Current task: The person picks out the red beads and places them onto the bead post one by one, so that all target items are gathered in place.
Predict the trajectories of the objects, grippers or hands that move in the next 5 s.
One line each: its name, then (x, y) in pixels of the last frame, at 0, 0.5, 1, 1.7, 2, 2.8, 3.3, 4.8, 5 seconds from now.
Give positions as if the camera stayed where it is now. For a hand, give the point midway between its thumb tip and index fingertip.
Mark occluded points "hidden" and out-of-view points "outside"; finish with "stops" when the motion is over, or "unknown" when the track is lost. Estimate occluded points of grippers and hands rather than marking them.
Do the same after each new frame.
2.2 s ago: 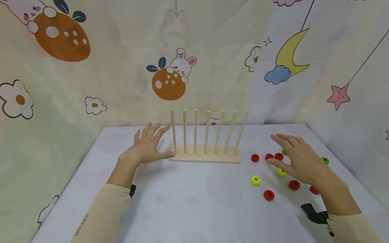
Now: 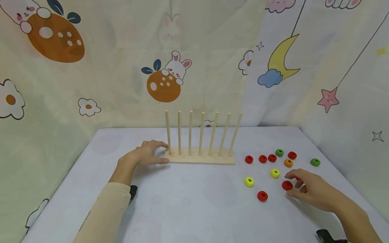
red bead: (287, 186) (287, 188) (286, 188) (286, 184) (283, 179) (269, 170) (258, 162) (223, 144) (222, 142)
right hand: (289, 189) (288, 193) (288, 191) (284, 188) (279, 181) (267, 174) (257, 166) (223, 148) (221, 146)

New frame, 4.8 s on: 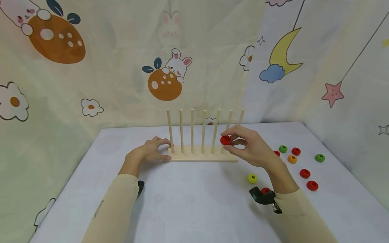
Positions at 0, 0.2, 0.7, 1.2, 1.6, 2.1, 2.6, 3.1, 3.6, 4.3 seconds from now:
red bead: (226, 140) (224, 139) (219, 133) (207, 124) (197, 119) (185, 115) (174, 111) (170, 108) (170, 126) (173, 151)
right hand: (225, 145) (224, 143) (218, 137) (206, 126) (194, 121) (181, 118) (172, 113) (167, 109) (164, 109) (173, 111)

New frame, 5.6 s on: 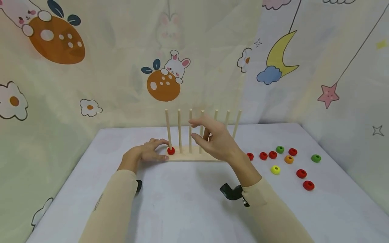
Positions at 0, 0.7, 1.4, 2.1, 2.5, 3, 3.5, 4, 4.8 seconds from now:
right hand: (192, 129) (212, 131) (230, 140) (243, 143) (252, 143) (257, 144) (260, 148) (262, 152) (263, 157)

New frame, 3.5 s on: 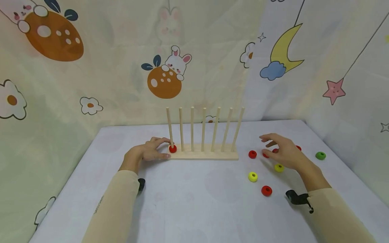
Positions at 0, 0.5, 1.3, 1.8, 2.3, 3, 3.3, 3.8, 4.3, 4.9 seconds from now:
red bead: (266, 155) (266, 155) (265, 156) (266, 154) (269, 150) (268, 150) (266, 152) (266, 150) (269, 145) (262, 145)
right hand: (264, 146) (266, 150) (267, 155) (266, 156) (267, 151) (267, 153) (265, 155) (266, 153) (267, 149) (261, 148)

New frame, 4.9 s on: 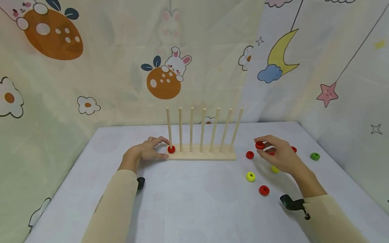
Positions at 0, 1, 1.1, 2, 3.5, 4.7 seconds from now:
red bead: (260, 145) (248, 143) (246, 143) (238, 143) (221, 139) (209, 134)
right hand: (259, 148) (246, 146) (244, 146) (235, 146) (217, 141) (206, 137)

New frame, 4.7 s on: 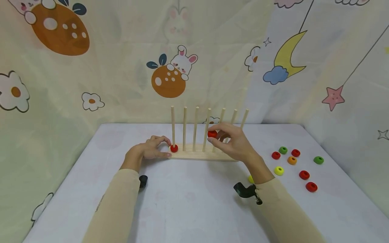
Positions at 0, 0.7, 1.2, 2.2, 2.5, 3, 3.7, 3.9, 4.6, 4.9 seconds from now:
red bead: (212, 134) (201, 130) (192, 127) (176, 111) (174, 107) (174, 145) stops
right hand: (210, 137) (199, 133) (189, 129) (174, 113) (172, 107) (169, 107) (185, 127) (191, 131) (213, 143) (219, 146)

